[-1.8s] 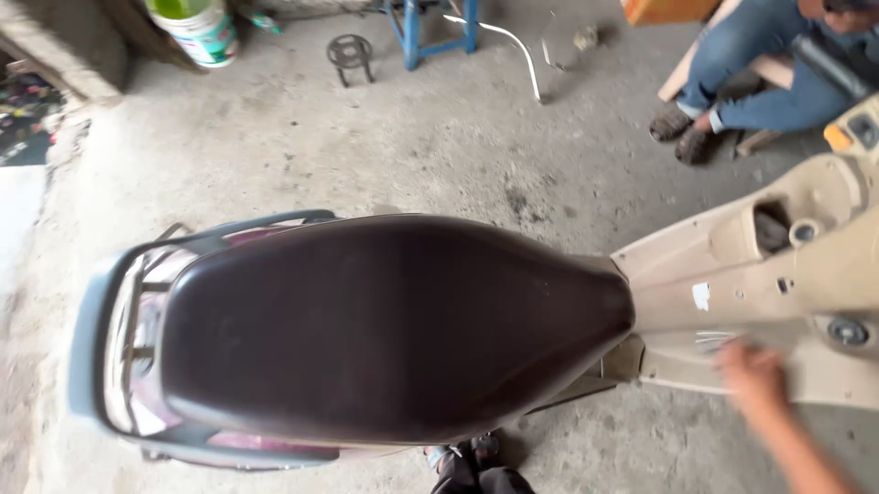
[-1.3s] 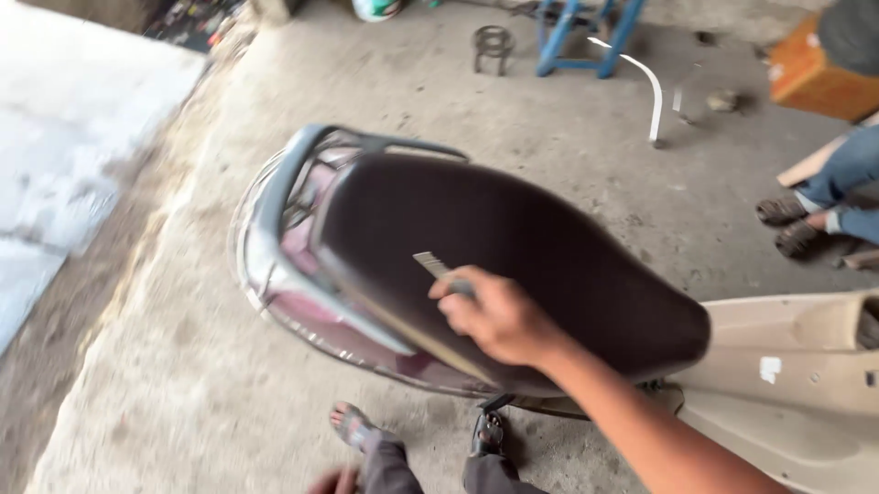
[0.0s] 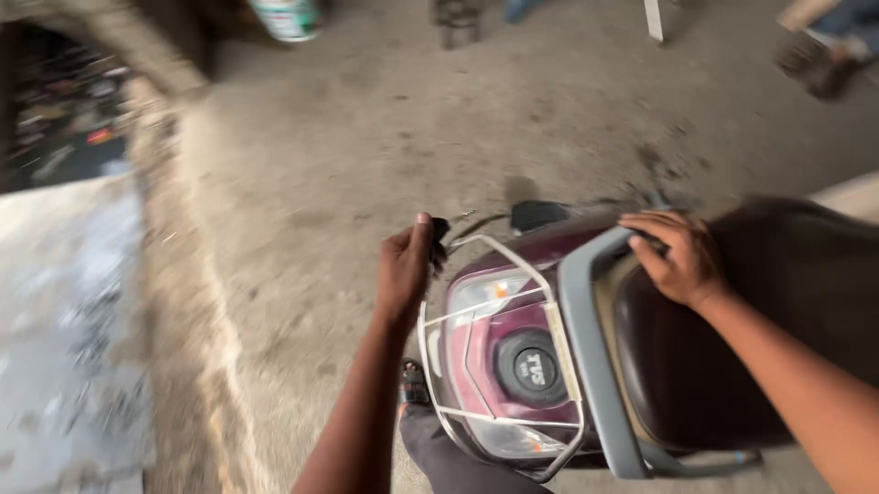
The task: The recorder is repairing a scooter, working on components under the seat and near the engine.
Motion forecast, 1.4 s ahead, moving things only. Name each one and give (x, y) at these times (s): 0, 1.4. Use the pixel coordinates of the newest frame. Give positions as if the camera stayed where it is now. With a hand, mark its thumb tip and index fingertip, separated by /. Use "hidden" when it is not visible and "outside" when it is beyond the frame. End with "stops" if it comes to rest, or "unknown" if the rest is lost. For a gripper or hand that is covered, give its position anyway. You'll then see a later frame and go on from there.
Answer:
right hand: (633, 239)/(626, 221) (671, 271)/(724, 267)

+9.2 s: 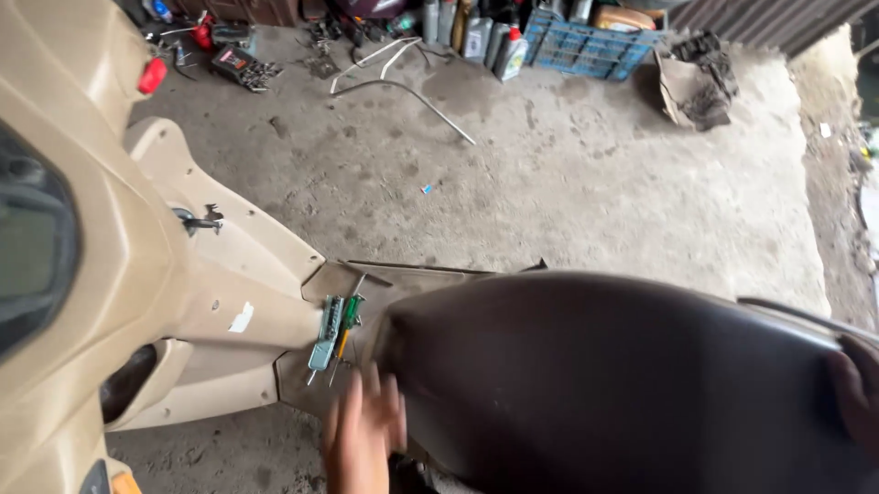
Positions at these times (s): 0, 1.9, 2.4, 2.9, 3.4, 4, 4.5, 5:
dark brown hinged scooter seat: (618, 391) (539, 287) (316, 259) stops
crumpled yellow sack: hidden hidden (546, 365) (546, 365) (546, 365) (536, 336) (538, 342) (565, 383)
right hand: (830, 351)/(836, 344) outside (747, 422)/(691, 312) (725, 392)/(752, 356) (724, 391)/(769, 362) (726, 382)/(769, 351) stops

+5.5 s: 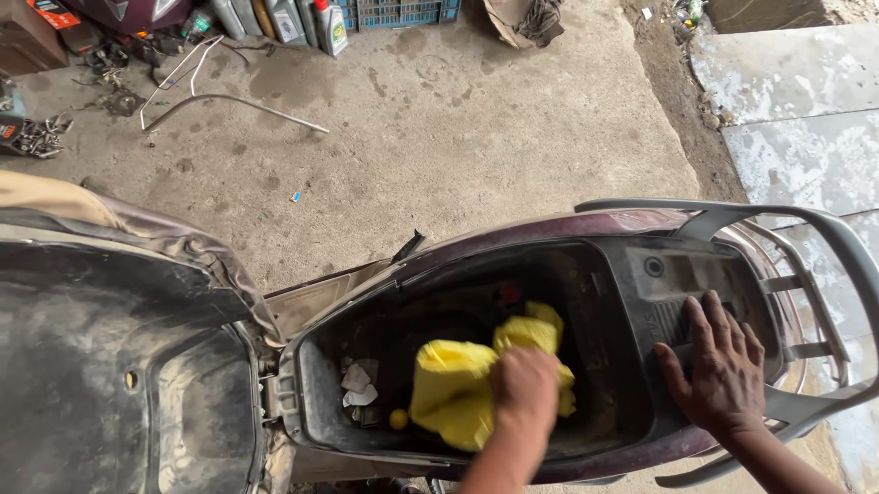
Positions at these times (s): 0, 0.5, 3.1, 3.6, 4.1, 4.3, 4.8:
crumpled yellow sack: (483, 381) (491, 463) stops
metal T-handle socket wrench: hidden hidden (222, 471) outside outside outside (693, 465)
left hand: (520, 364)/(514, 380) (499, 426)/(465, 357) (234, 493)/outside unknown

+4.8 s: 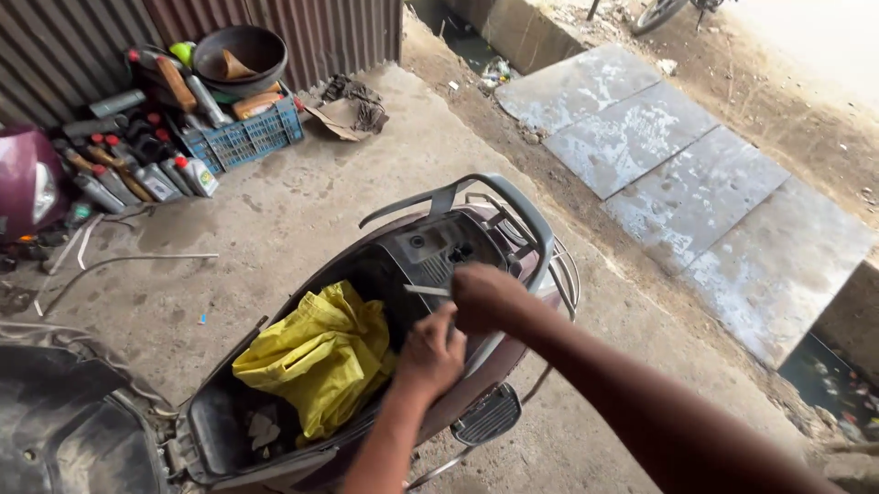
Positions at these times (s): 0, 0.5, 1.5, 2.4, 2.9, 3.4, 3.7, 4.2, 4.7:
metal T-handle socket wrench: (446, 302) (449, 315) (427, 282) (424, 319) (430, 288) (406, 283) (412, 300) (425, 294) (446, 302)
left hand: (455, 331)/(449, 306) (460, 325)/(460, 320) (447, 304)/(446, 298) (354, 238)/(399, 247) (437, 293)/(438, 285) (424, 286)/(424, 282) (434, 292)/(428, 294) (441, 294)/(436, 297) (469, 303)/(455, 304)
right hand: (468, 315)/(472, 315) (485, 324)/(480, 325) (456, 289)/(459, 290) (397, 341)/(393, 323) (420, 238)/(409, 273) (436, 295)/(402, 300) (463, 286)/(440, 275) (454, 325)/(427, 305) (461, 365)/(431, 330)

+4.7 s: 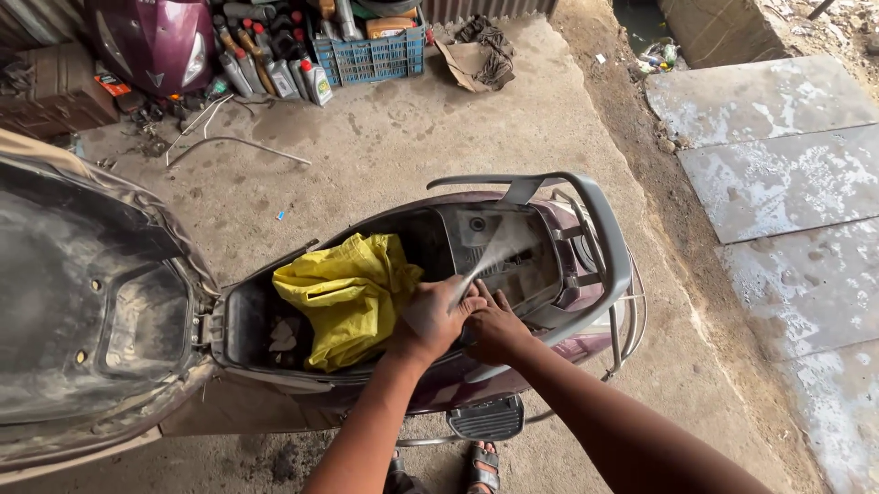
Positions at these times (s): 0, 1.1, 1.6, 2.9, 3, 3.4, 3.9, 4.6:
metal T-handle socket wrench: (463, 288) (447, 269) (440, 272) (256, 234) (253, 257) (185, 279) (252, 328) (250, 332)
left hand: (485, 298)/(472, 293) (465, 281)/(459, 274) (449, 281)/(446, 283) (286, 240)/(289, 243) (283, 259)/(287, 261) (217, 270)/(225, 271) (270, 319)/(272, 321) (266, 324)/(269, 326)
right hand: (468, 349)/(453, 305) (464, 347)/(449, 307) (463, 307)/(445, 272) (459, 317)/(469, 317) (457, 315)/(465, 315) (460, 318)/(468, 322) (455, 318)/(464, 323) (461, 322)/(459, 317)

